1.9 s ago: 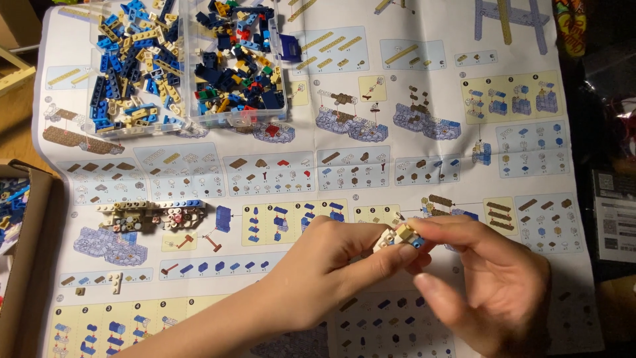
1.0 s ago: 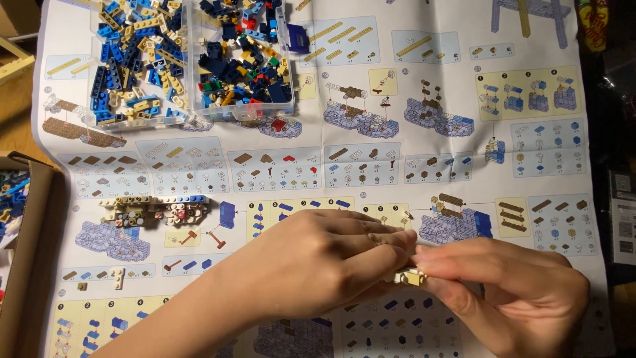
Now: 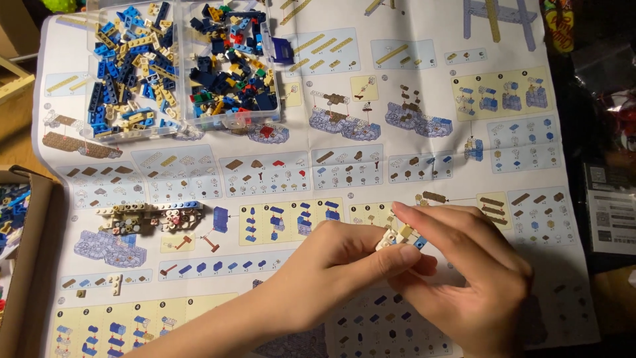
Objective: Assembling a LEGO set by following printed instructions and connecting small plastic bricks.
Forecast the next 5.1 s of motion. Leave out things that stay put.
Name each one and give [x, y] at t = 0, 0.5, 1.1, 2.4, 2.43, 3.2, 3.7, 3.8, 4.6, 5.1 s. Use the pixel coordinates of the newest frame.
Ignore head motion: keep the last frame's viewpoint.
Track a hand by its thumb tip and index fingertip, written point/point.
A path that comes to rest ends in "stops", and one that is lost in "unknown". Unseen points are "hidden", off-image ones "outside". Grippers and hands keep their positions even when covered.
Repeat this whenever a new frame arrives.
small cream, white and blue brick assembly: [401, 238] [401, 241] [408, 236] [415, 220] [416, 222] [423, 231] [361, 172] [353, 171] [367, 202] [365, 194]
tiny white brick: hidden hidden hidden hidden hidden hidden hidden hidden [391, 238] [379, 236]
left hand: [412, 251]/[424, 280] [415, 253]/[425, 283] [396, 233]/[392, 252] [411, 218]/[406, 244] [411, 219]/[407, 244] [427, 226]/[432, 248] [363, 183]/[373, 174] [353, 178]/[355, 177] [369, 213]/[364, 208] [359, 211]/[368, 190]
right hand: [390, 243]/[401, 209] [404, 238]/[402, 219] [388, 244]/[423, 218] [400, 230]/[417, 200] [401, 232]/[417, 200] [406, 238]/[422, 206] [426, 212]/[443, 172] [442, 206]/[434, 182] [398, 242]/[399, 243] [388, 244]/[384, 239]

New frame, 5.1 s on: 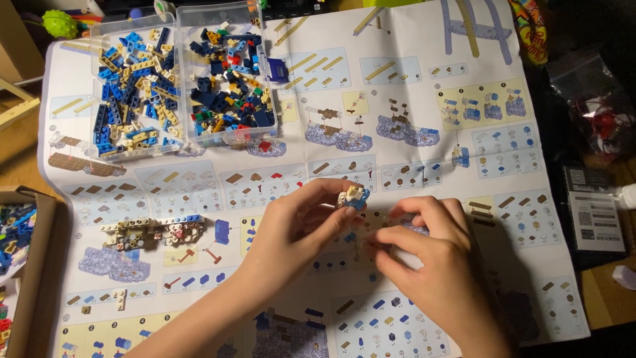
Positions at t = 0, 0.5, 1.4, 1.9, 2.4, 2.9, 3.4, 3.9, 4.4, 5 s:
small cream, white and blue brick assembly: [354, 198] [380, 229] [377, 232] [386, 221] [393, 237] [295, 153] [317, 171] [369, 214] [374, 219] [380, 229]
tiny white brick: [369, 238] [389, 222] [387, 224] hidden hidden hidden hidden hidden hidden hidden
tiny light blue brick: [372, 277] [372, 277] [372, 277] [372, 277] [372, 277] [372, 277] [369, 270] [409, 209] [407, 215] [397, 229]
left hand: [349, 214]/[356, 194] [375, 245]/[378, 230] [366, 246]/[377, 230] [386, 233]/[389, 230] [388, 246]/[394, 248] [298, 157]/[304, 167] [322, 176]/[326, 186] [372, 221]/[376, 226] [374, 229]/[380, 225] [373, 240]/[376, 227]
right hand: [378, 245]/[373, 241] [399, 226]/[401, 220] [392, 234]/[391, 232] [391, 248]/[396, 201] [397, 243]/[397, 222] [389, 259]/[376, 247] [368, 275]/[367, 270] [410, 214]/[414, 208] [411, 216]/[408, 216] [399, 235]/[399, 231]

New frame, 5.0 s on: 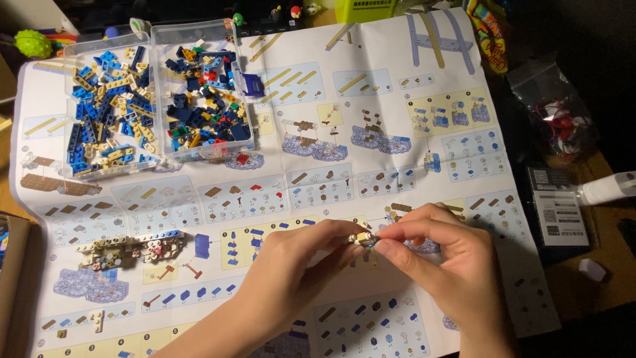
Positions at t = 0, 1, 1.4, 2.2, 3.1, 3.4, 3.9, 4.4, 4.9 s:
small cream, white and blue brick assembly: [362, 240] [360, 239] [363, 228] [373, 251] [355, 229] [352, 238] [350, 242] [334, 219] [262, 155]
left hand: [355, 251]/[358, 238] [346, 252]/[356, 236] [362, 237]/[360, 239] [371, 251]/[375, 262] [347, 229]/[354, 235] [348, 234]/[359, 240] [353, 238]/[362, 244] [337, 217]/[346, 216] [255, 151]/[264, 147]
right hand: [380, 244]/[380, 240] [374, 241]/[373, 237] [364, 264]/[376, 204] [370, 253]/[367, 226] [350, 253]/[364, 206] [354, 247]/[359, 220] [354, 250]/[358, 223] [359, 259]/[380, 206] [519, 222]/[522, 204]

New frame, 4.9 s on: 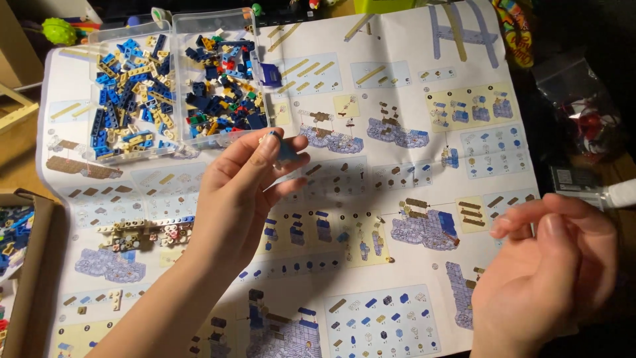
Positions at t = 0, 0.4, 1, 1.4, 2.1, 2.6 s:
small cream, white and blue brick assembly: [281, 148] [273, 146] [324, 185] [322, 189] stops
left hand: [274, 144]/[283, 140] [261, 140]/[273, 133] [293, 169]/[327, 171] [290, 171]/[326, 178] [291, 174]/[327, 179] [292, 175]/[330, 178]
right hand: [547, 227]/[550, 208] [543, 225]/[540, 206] [485, 228]/[472, 212] [408, 243]/[446, 295] stops

